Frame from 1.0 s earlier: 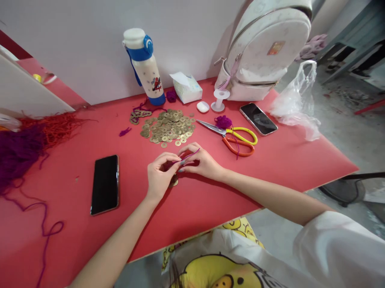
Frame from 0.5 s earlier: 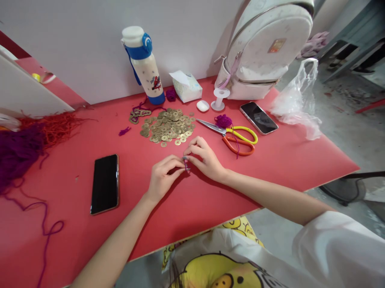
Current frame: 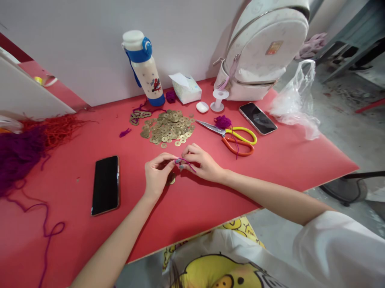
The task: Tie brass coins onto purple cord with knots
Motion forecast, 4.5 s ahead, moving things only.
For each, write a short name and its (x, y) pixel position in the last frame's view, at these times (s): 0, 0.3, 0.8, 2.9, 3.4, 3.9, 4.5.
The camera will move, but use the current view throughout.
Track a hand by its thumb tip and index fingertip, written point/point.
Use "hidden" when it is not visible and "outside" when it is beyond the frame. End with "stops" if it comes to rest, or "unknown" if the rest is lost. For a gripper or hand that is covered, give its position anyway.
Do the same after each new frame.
brass coin flower on purple cord: (173, 178) (183, 167) (173, 181) stops
left hand: (177, 159)/(177, 161) (183, 163)/(183, 165) (178, 161)/(175, 163) (177, 158)/(176, 159) stops
right hand: (180, 166)/(184, 168) (185, 155)/(190, 164) (181, 166)/(183, 170) (191, 196)/(168, 202) unknown

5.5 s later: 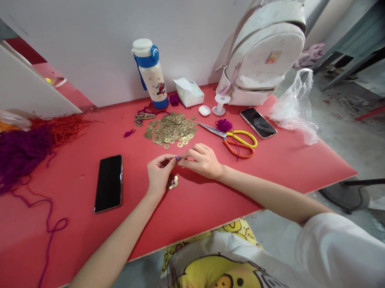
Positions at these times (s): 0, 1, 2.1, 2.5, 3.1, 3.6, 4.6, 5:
left hand: (179, 157)/(178, 158) (175, 159)/(173, 161) (180, 158)/(178, 160) (182, 160)/(179, 160) (181, 159)/(183, 158) stops
right hand: (181, 161)/(179, 163) (182, 166)/(176, 168) (182, 161)/(177, 163) (182, 164)/(179, 166) (186, 150)/(184, 154) (185, 153)/(184, 156) (184, 158)/(183, 149) (184, 161)/(182, 152)

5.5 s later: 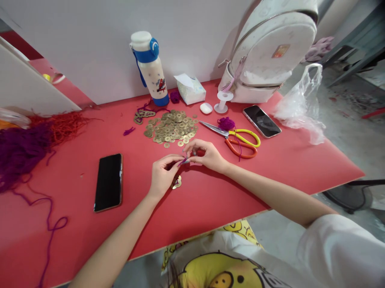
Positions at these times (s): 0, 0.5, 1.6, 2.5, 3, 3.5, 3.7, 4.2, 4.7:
right hand: (184, 161)/(184, 153) (186, 154)/(184, 150) (181, 163)/(182, 163) (183, 165)/(181, 155) (185, 155)/(187, 157) (184, 156)/(187, 158) (186, 153)/(192, 156) (188, 149)/(192, 151) (181, 164)/(182, 163)

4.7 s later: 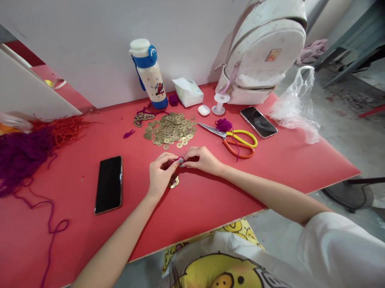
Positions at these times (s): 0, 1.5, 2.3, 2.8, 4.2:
brass coin flower on purple cord: (174, 181) (185, 164) (176, 178) (176, 182) (175, 183)
left hand: (181, 160)/(180, 162) (184, 165)/(186, 168) (181, 161)/(182, 164) (177, 158)/(178, 159) (179, 160)/(182, 160)
right hand: (181, 166)/(181, 164) (185, 156)/(183, 159) (182, 158)/(185, 162) (180, 168)/(182, 170) (184, 156)/(183, 156)

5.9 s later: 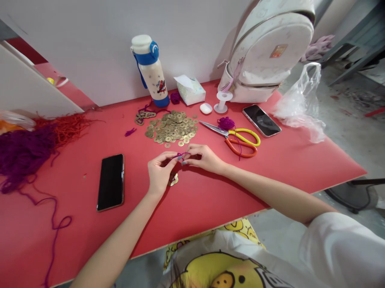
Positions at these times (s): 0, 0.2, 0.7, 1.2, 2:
right hand: (182, 163)/(183, 164) (182, 168)/(184, 169) (181, 164)/(186, 162) (186, 156)/(190, 164) (188, 152)/(189, 163)

